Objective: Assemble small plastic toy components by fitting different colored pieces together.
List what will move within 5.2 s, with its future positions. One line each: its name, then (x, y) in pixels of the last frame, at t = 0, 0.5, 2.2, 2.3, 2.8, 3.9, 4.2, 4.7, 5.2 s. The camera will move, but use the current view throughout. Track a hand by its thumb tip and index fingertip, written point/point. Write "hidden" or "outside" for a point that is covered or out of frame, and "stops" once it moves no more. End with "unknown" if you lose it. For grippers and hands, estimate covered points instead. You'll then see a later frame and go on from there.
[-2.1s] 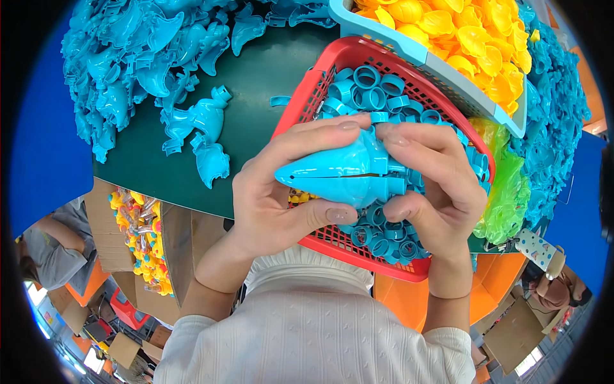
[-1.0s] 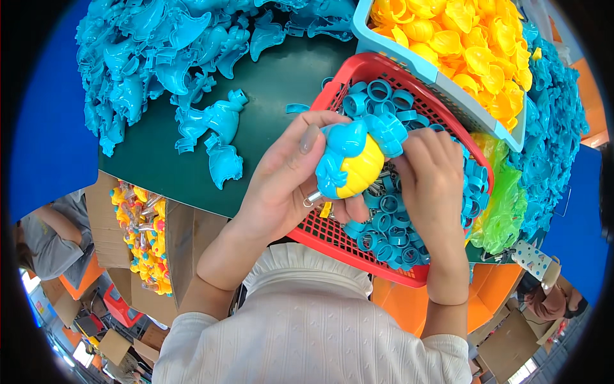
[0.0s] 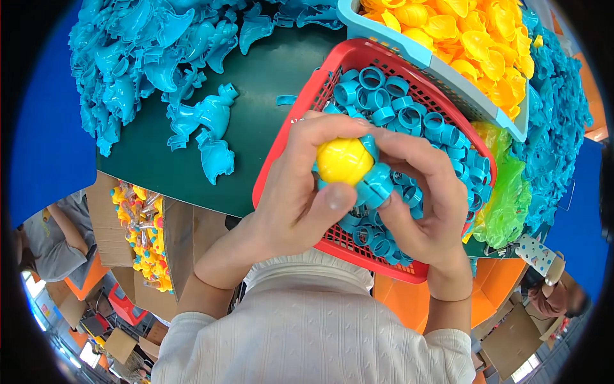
blue and yellow toy dinosaur body: (349, 167) (339, 168) (350, 180) (351, 176) (341, 158) (323, 180) (323, 180) (325, 185) (321, 177)
left hand: (353, 176)/(354, 126) (341, 166)/(336, 126) (368, 226)/(361, 138) (368, 221)/(360, 135) (315, 150)/(301, 80) (345, 169)/(330, 142) (336, 173)/(328, 138) (336, 177)/(328, 142) (327, 159)/(320, 134)
right hand: (379, 190)/(387, 142) (369, 198)/(367, 153) (378, 206)/(391, 152) (376, 204)/(389, 145) (360, 220)/(376, 160) (358, 225)/(347, 162) (344, 230)/(351, 158) (358, 231)/(354, 172) (342, 217)/(353, 166)

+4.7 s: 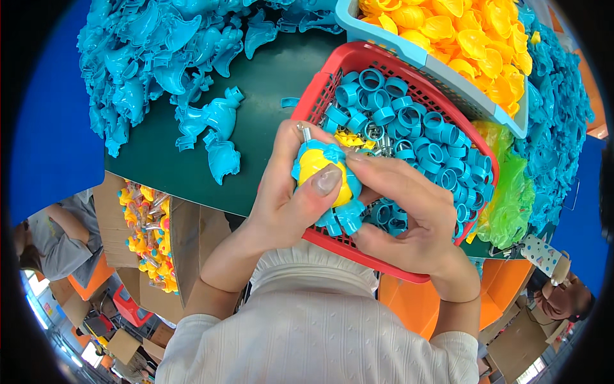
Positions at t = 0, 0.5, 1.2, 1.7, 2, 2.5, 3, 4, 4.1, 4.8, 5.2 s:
blue and yellow toy dinosaur body: (326, 181) (323, 174) (327, 167) (319, 170) (328, 186) (317, 173) (327, 187) (337, 171) (340, 171) (355, 171) (352, 173)
left hand: (336, 173)/(329, 141) (327, 156)/(322, 133) (335, 173)/(334, 127) (321, 170)/(320, 116) (351, 211)/(329, 145) (326, 167)/(332, 132) (354, 195)/(332, 150) (333, 160)/(330, 130) (333, 163)/(331, 130) (356, 241)/(334, 126) (363, 223)/(353, 127)
right hand: (360, 227)/(353, 167) (344, 213)/(352, 161) (339, 223)/(353, 153) (335, 234)/(343, 147) (340, 248)/(347, 155) (340, 235)/(342, 151) (360, 228)/(352, 159) (329, 244)/(352, 143) (330, 237)/(355, 140) (366, 214)/(385, 137) (372, 205)/(380, 142)

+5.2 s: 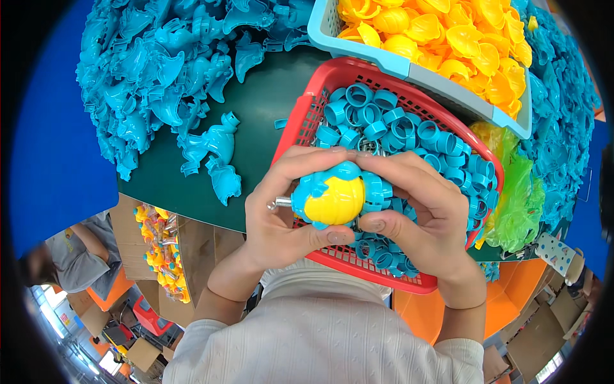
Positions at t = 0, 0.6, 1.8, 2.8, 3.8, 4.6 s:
blue and yellow toy dinosaur body: (338, 198) (335, 201) (316, 198) (321, 189) (331, 186) (312, 180)
left hand: (352, 244)/(335, 152) (350, 258)/(334, 159) (320, 181)/(321, 163) (326, 175)/(324, 155) (343, 221)/(320, 149) (333, 210)/(304, 140)
right hand: (361, 227)/(364, 165) (356, 238)/(359, 171) (334, 255)/(336, 168) (350, 237)/(336, 161) (369, 217)/(378, 151) (353, 211)/(355, 149)

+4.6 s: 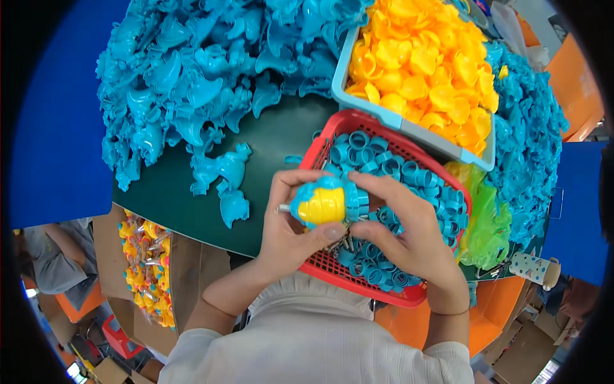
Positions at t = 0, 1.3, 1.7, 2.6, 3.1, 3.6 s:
blue and yellow toy dinosaur body: (326, 204) (354, 210) (303, 206) (329, 215) (325, 215) (333, 214)
left hand: (343, 227)/(320, 173) (359, 255)/(328, 162) (324, 235)/(297, 169) (346, 250)/(320, 177) (347, 255)/(323, 180) (352, 261)/(326, 180)
right hand: (357, 228)/(360, 181) (365, 244)/(379, 187) (385, 212)/(385, 189) (376, 215)/(373, 190) (370, 232)/(373, 183) (353, 231)/(365, 178)

